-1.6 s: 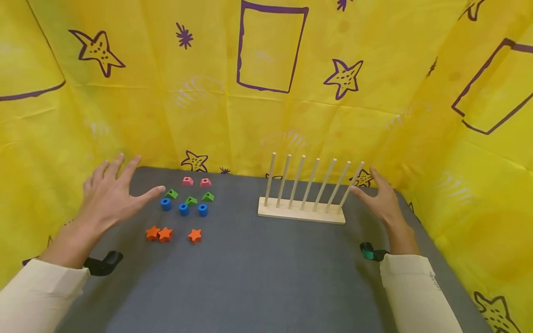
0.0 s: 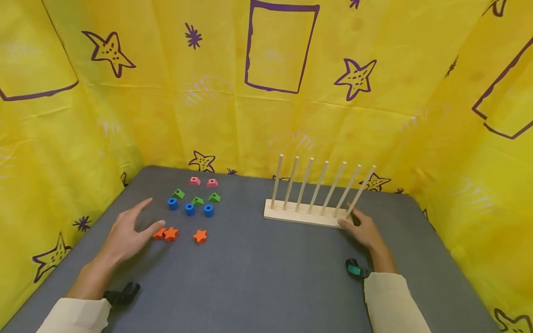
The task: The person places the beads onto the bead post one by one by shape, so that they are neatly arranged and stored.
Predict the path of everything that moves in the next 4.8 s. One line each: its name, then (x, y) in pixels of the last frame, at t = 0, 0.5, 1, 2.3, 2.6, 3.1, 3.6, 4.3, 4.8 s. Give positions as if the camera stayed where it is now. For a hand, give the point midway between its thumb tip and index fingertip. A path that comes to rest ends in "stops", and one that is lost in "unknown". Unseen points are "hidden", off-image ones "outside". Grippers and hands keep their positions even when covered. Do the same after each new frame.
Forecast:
orange star bead: (159, 233) (159, 233) (159, 232) (163, 222) (177, 205) (229, 180) (286, 166) (347, 153) (371, 153)
left hand: (151, 210) (151, 219) (152, 228) (162, 223) (177, 207) (228, 182) (287, 170) (350, 154) (375, 154)

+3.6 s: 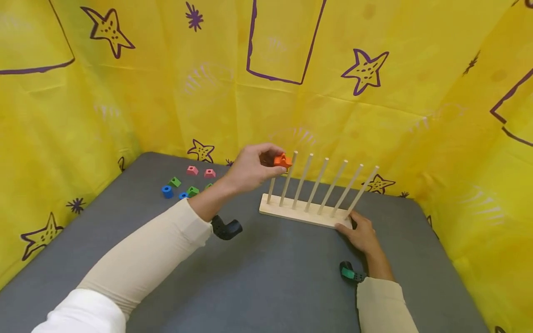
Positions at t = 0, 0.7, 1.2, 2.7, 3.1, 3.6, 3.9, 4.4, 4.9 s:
orange star bead: (283, 161) (349, 150) (376, 152) (366, 179) (357, 192) (352, 203) (350, 207) (349, 211) (346, 215)
left hand: (283, 164) (352, 152) (380, 153) (368, 179) (359, 193) (351, 205) (348, 207) stops

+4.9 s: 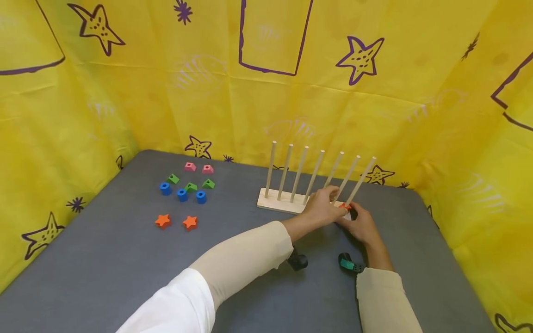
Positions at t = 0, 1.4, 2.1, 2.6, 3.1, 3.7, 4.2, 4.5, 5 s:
orange star bead: (162, 221) (162, 221) (162, 221) (162, 221) (162, 221) (164, 221) (165, 218) (165, 211) (180, 193)
left hand: (342, 199) (252, 193) (181, 189) (152, 197) (153, 205) (160, 215) (162, 217) (162, 210) (179, 191)

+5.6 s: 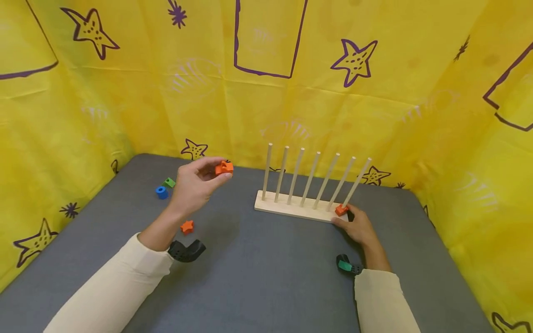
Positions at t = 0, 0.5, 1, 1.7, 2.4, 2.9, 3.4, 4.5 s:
orange star bead: (224, 168) (280, 149) (326, 144) (367, 151) (369, 151) (367, 159) (362, 169) (348, 196)
left hand: (224, 168) (281, 149) (329, 143) (372, 152) (374, 151) (372, 157) (366, 170) (347, 197)

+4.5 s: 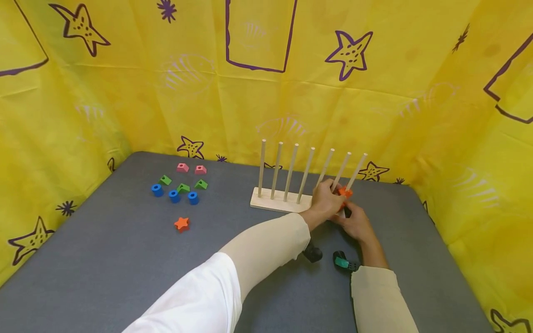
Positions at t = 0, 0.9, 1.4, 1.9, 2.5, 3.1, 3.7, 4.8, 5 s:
left hand: (343, 194) (338, 196) (324, 199) (306, 198) (273, 188) (229, 188) (183, 193) (173, 212) (177, 215)

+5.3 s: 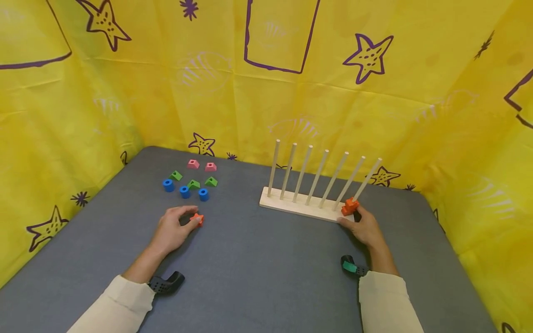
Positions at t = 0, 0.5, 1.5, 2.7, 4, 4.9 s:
orange star bead: (197, 219) (202, 222) (203, 215) (256, 167) (359, 144) (385, 151)
left hand: (193, 215) (198, 221) (202, 214) (256, 168) (362, 147) (388, 153)

